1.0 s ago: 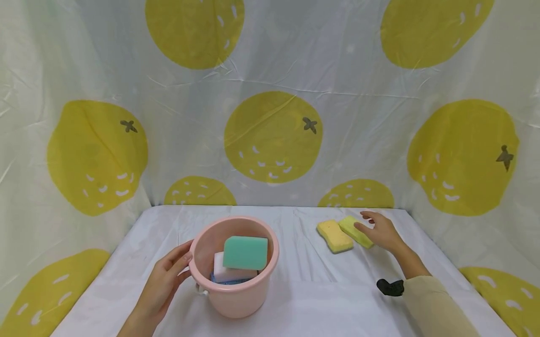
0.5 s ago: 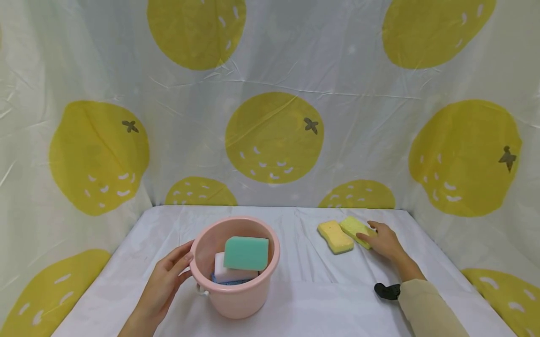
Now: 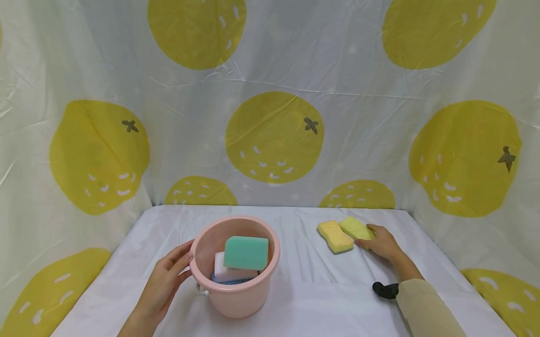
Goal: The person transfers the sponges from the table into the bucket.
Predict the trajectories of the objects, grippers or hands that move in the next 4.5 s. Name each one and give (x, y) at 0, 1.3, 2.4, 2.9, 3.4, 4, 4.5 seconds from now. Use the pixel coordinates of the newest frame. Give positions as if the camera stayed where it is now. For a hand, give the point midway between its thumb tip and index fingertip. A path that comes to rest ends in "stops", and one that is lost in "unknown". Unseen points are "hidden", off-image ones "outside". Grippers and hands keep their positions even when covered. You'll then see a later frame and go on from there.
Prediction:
lemon-yellow rectangular sponge: (358, 231) (361, 223) (340, 212) (330, 208) (320, 209) (299, 210) (275, 212)
right hand: (369, 234) (372, 225) (351, 214) (340, 212) (330, 211) (308, 214) (284, 217)

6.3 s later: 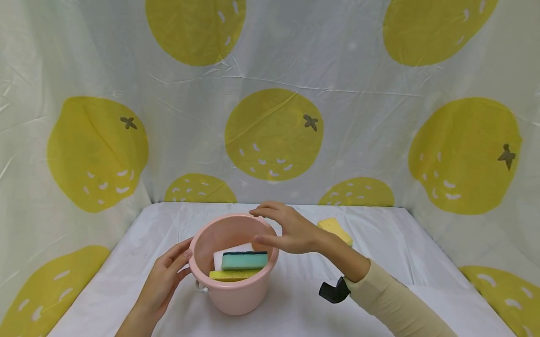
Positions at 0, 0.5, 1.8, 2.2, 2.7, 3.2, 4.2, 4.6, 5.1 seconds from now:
right hand: (257, 228) (272, 224) (317, 216) (324, 216) (332, 218) (336, 219) (342, 236) stops

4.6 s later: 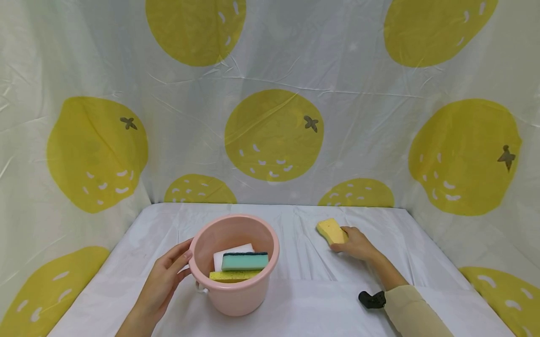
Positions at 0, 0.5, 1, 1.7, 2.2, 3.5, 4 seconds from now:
wavy yellow sponge with green scouring pad: (333, 233) (333, 234) (333, 232) (332, 228) (327, 223) (277, 205) hidden
right hand: (342, 239) (343, 238) (344, 237) (342, 231) (337, 227) (287, 209) unknown

